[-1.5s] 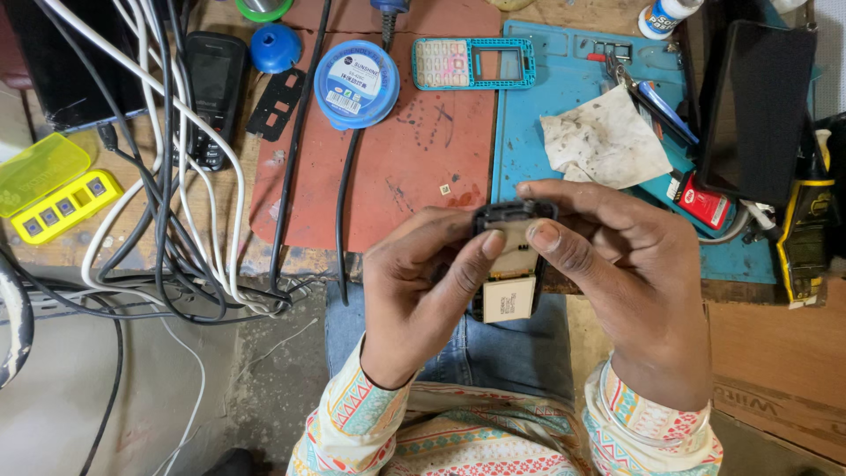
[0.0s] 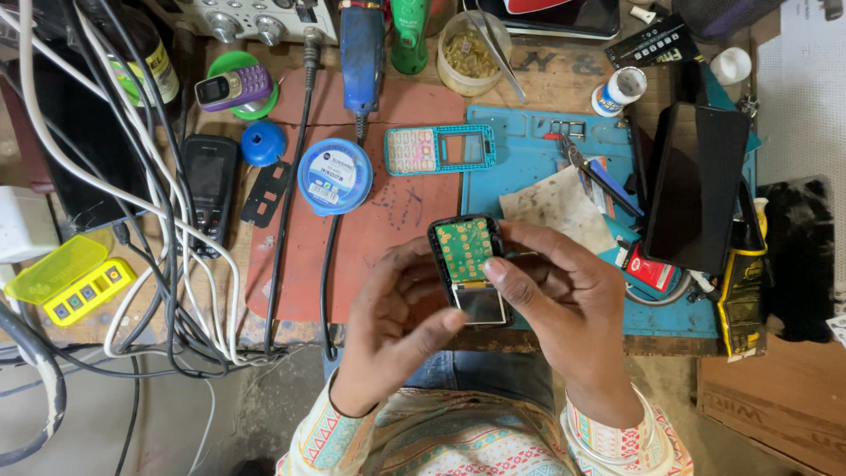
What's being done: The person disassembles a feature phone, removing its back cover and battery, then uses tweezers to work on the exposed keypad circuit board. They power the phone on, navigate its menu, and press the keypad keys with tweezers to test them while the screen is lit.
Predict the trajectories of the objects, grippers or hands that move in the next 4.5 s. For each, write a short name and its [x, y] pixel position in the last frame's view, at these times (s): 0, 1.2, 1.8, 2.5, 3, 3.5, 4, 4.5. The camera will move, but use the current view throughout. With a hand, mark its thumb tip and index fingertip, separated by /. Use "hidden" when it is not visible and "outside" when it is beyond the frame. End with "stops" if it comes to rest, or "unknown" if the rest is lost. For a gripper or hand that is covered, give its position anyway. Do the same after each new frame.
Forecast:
black feature phone with exposed green circuit board: [469, 268] [463, 342] [464, 312] [474, 316] [470, 315] [473, 320] [463, 316] [458, 280]
left hand: [456, 320]/[437, 245] [458, 345]/[468, 309] [446, 303]/[452, 271] [456, 312]/[458, 277] [455, 315]/[457, 280] [462, 320]/[461, 284] [442, 303]/[440, 268] [445, 320]/[438, 264]
right hand: [495, 268]/[497, 231] [495, 354]/[483, 334] [487, 314]/[483, 296] [502, 296]/[495, 282] [497, 302]/[492, 282] [500, 300]/[492, 289] [488, 301]/[478, 291] [581, 277]/[497, 222]

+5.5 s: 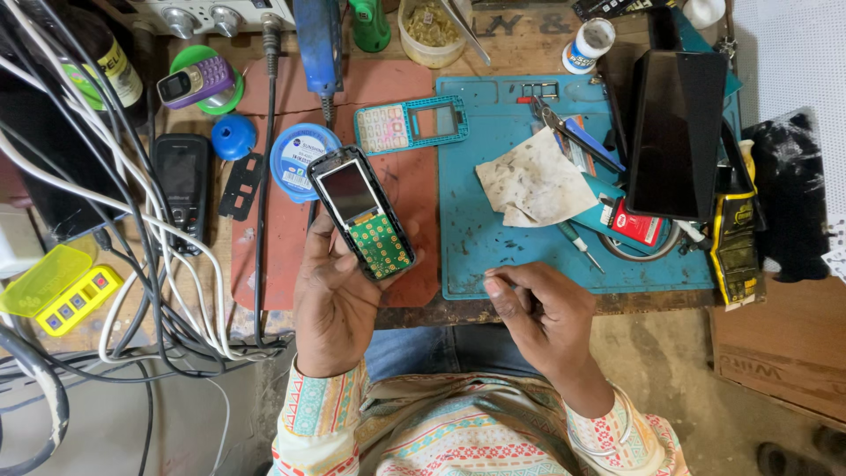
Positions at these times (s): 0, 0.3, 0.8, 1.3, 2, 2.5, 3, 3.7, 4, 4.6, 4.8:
black feature phone with exposed green circuit board: [362, 216] [364, 224] [366, 252] [378, 256] [378, 266] [376, 264] [385, 261] [360, 269] [398, 279] [418, 273] [409, 274]
red phone battery: [637, 223] [637, 223] [637, 223] [630, 220] [634, 223] [638, 227] [625, 259] [513, 286] [457, 296] [420, 314] [415, 297]
left hand: [352, 259]/[348, 196] [356, 257]/[357, 204] [398, 276]/[367, 230] [417, 277]/[349, 206] [418, 278]/[358, 215] [417, 271]/[357, 208] [415, 266]/[346, 195] [329, 270]/[355, 211] [371, 260]/[407, 204] [390, 258]/[420, 209] [389, 265]/[400, 213]
right hand: [492, 282]/[496, 275] [489, 282]/[495, 274] [505, 283]/[513, 275] [601, 215]/[648, 225] [610, 214]/[670, 217] [618, 214]/[682, 221] [622, 258]/[660, 247] [524, 289]/[538, 265] [505, 302]/[489, 278] [443, 299]/[450, 259] [418, 299]/[420, 249]

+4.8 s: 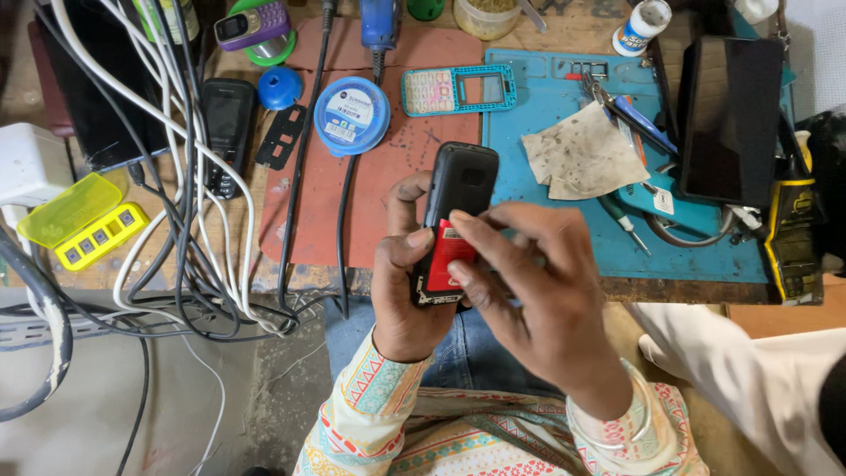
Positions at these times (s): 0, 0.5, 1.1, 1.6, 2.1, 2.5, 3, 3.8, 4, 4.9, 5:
black feature phone with exposed green circuit board: [453, 222] [444, 205] [423, 215] [400, 197] [400, 197] [400, 197] [400, 197] [400, 197] [400, 197] [425, 218] [426, 217]
stained white cloth: [583, 153] [583, 153] [583, 153] [583, 153] [586, 144] [512, 132] [490, 171] [518, 205] [527, 259] [552, 162] [552, 162]
metal tweezers: [531, 13] [531, 13] [531, 13] [541, 73] [550, 134] [558, 185] [543, 240] [575, 257] [567, 266] [563, 254] [563, 252]
left hand: [420, 235]/[433, 187] [448, 246]/[404, 194] [440, 270]/[428, 253] [554, 223]/[542, 205] [555, 171]/[546, 168] [494, 189]/[477, 183] [496, 199]/[464, 212] [518, 224]/[490, 214] [518, 230]/[493, 243] [472, 269]/[372, 192] [477, 270]/[371, 192]
right hand: [447, 273]/[457, 214] [463, 270]/[458, 223] [494, 190]/[511, 167] unknown

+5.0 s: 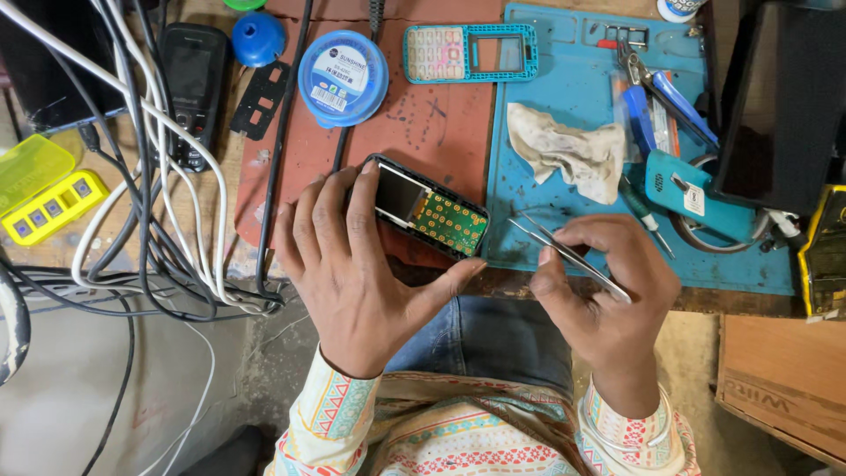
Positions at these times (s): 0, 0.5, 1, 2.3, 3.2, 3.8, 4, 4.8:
black feature phone with exposed green circuit board: [423, 206] [414, 197] [425, 188] stops
metal tweezers: [572, 255] [525, 260] [515, 267] stops
left hand: [476, 259]/[363, 170] [454, 267]/[315, 152] [444, 266]/[391, 229] [434, 269]/[403, 238] stops
right hand: [545, 254]/[570, 246] [509, 261]/[525, 236] [499, 283]/[522, 253] [494, 279]/[509, 252] [490, 285]/[506, 255] [493, 280]/[504, 252] [493, 283]/[505, 253] [502, 266]/[512, 242]

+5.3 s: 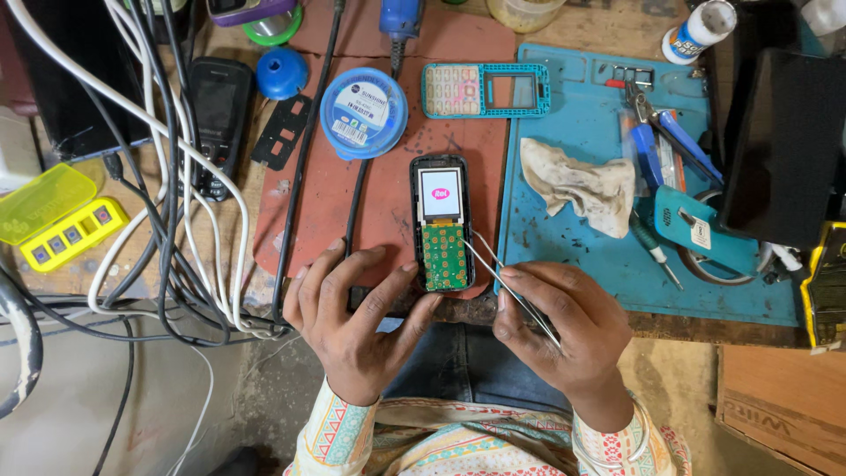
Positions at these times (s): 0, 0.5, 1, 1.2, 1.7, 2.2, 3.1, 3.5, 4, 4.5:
metal tweezers: [514, 290] [498, 292] [496, 288] [499, 286] [513, 291] [518, 293] [518, 296] [521, 294] stops
left hand: [435, 295]/[405, 265] [420, 294]/[387, 262] [423, 307]/[402, 281] [421, 300]/[377, 257] [453, 302]/[367, 148] [464, 301]/[406, 169] [457, 312]/[415, 226] [459, 297]/[446, 231] stops

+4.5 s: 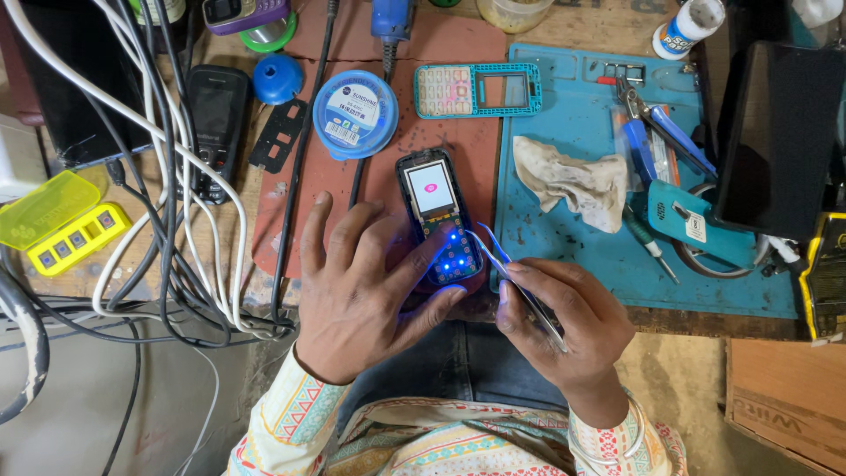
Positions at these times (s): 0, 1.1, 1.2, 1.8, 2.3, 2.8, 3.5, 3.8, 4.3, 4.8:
left hand: [463, 294]/[443, 230] [464, 295]/[431, 236] [465, 295]/[433, 236] [468, 308]/[447, 259] [453, 289]/[424, 253] [447, 285]/[412, 247] stops
right hand: [504, 287]/[519, 265] [496, 290]/[503, 265] [502, 288]/[512, 265] [501, 292]/[508, 270] [496, 296]/[504, 266] stops

